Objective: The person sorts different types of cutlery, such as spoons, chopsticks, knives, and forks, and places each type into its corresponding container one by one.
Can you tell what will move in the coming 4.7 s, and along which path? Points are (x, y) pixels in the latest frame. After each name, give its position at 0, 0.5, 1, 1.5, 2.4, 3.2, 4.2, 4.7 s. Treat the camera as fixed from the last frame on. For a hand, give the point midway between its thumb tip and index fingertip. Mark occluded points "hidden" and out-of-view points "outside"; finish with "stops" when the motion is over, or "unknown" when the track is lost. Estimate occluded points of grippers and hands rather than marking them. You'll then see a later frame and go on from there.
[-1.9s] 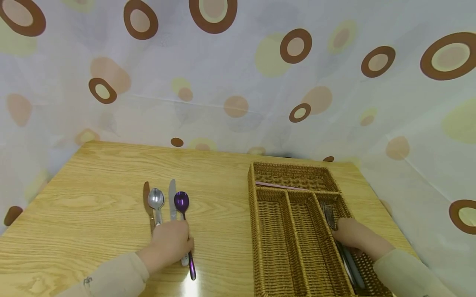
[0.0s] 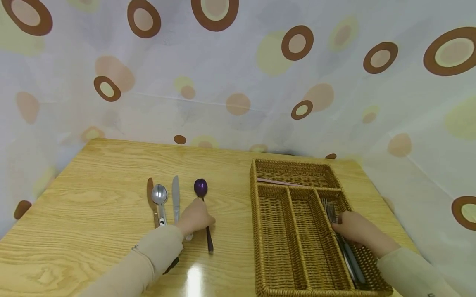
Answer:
purple long spoon: (205, 215) (206, 214) (214, 212) (234, 215) (266, 223) (280, 228) (315, 239) (308, 245)
white-handled spoon: (190, 235) (190, 235) (190, 235) (190, 235) (190, 235) (190, 235) (195, 211) (197, 210)
left hand: (216, 217) (213, 217) (223, 213) (242, 218) (272, 224) (277, 226) (201, 218) (202, 220)
right hand: (336, 226) (338, 221) (334, 214) (322, 209) (280, 205) (282, 208) (313, 221) (307, 226)

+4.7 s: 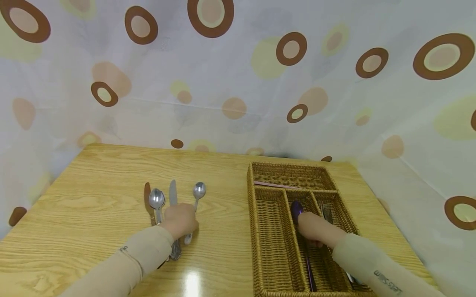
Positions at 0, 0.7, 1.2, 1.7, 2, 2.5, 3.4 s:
white-handled spoon: (195, 212) (200, 215) (206, 214) (221, 213) (233, 217) (249, 220) (274, 226)
left hand: (200, 223) (209, 222) (214, 222) (232, 223) (243, 227) (258, 231) (276, 235)
right hand: (304, 227) (304, 217) (304, 214) (295, 213) (289, 212) (275, 211) (273, 215)

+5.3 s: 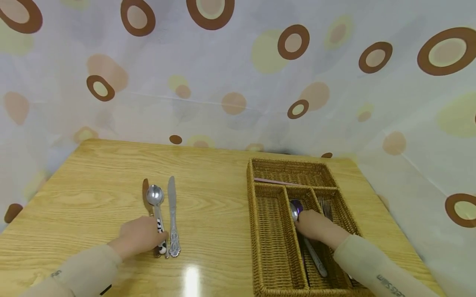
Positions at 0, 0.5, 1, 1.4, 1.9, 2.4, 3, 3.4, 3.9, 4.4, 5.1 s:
cow-print handled spoon: (158, 219) (164, 217) (172, 214) (180, 210) (199, 205) (233, 206) (261, 217) (267, 219) (273, 220) (307, 230) (309, 240)
left hand: (169, 234) (173, 232) (179, 226) (185, 224) (202, 221) (235, 222) (261, 232) (273, 237) (266, 233) unknown
right hand: (302, 227) (301, 219) (301, 217) (298, 212) (295, 207) (286, 203) (266, 208) (271, 209) (275, 210) (304, 219) (305, 227)

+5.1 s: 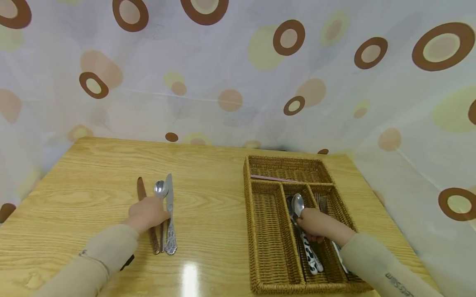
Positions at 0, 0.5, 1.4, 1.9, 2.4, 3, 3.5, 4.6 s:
plain silver spoon: (162, 215) (162, 210) (172, 209) (187, 206) (210, 211) (238, 209) (255, 212) (302, 218)
left hand: (172, 213) (174, 210) (189, 202) (203, 205) (224, 210) (248, 207) (263, 211) (178, 222)
right hand: (302, 223) (302, 229) (298, 212) (301, 202) (291, 198) (274, 194) (263, 196) (296, 207)

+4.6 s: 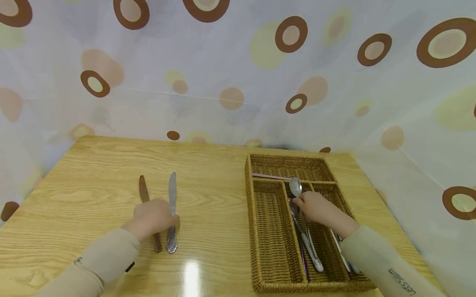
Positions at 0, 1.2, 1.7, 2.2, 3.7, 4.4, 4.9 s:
ornate silver knife: (173, 212) (180, 211) (184, 212) (196, 215) (243, 205) (258, 206) (271, 223)
left hand: (180, 220) (188, 222) (194, 222) (204, 220) (249, 215) (253, 216) (219, 220)

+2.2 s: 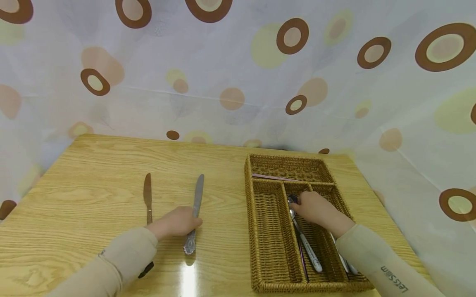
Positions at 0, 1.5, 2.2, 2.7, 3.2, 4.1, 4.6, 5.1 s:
ornate silver knife: (196, 214) (243, 205) (257, 206) (271, 223) (271, 231) (264, 235) stops
copper knife: (149, 213) (149, 213) (149, 213) (149, 213) (149, 215) (152, 212) (162, 215) (174, 214)
left hand: (204, 220) (248, 215) (253, 216) (219, 220) (165, 224) (163, 224) (173, 224) (186, 222)
right hand: (299, 207) (252, 202) (263, 204) (275, 218) (276, 228) (269, 233) (271, 221) (271, 222)

